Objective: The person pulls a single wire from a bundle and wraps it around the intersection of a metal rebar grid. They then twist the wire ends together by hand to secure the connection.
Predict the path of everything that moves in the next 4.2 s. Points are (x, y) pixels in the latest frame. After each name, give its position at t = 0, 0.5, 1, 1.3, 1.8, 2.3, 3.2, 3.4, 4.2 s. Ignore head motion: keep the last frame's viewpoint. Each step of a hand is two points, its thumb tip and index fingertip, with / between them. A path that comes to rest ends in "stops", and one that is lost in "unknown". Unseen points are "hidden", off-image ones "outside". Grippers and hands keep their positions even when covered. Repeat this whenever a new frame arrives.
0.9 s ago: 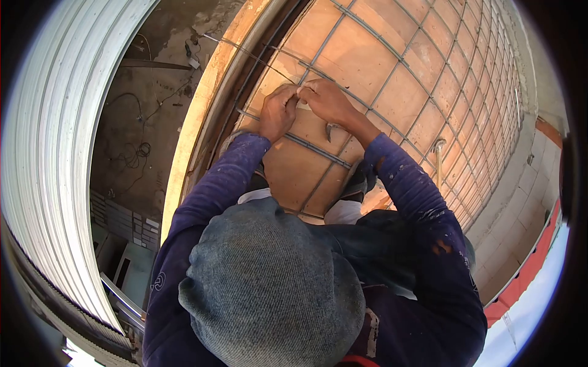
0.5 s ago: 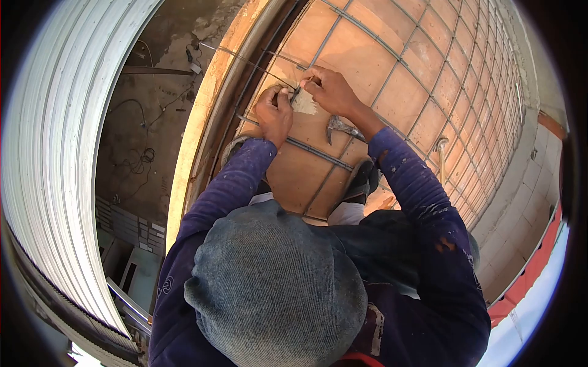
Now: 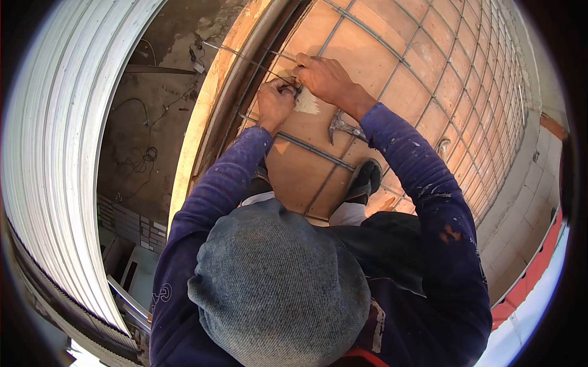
left hand: (292, 88)/(295, 86) (285, 89)/(284, 79) (281, 94)/(277, 89) (279, 80)/(274, 73) (280, 91)/(283, 87) (288, 91)/(291, 88) (230, 80)/(204, 77) (235, 77)/(208, 72) (232, 81)/(207, 76)
right hand: (302, 76)/(296, 69) (298, 98)/(305, 99) (292, 91)/(296, 74) (291, 87)/(286, 66) (301, 92)/(301, 83) (300, 94)/(303, 88) (290, 90)/(293, 74) (299, 92)/(292, 81) (297, 90)/(303, 87)

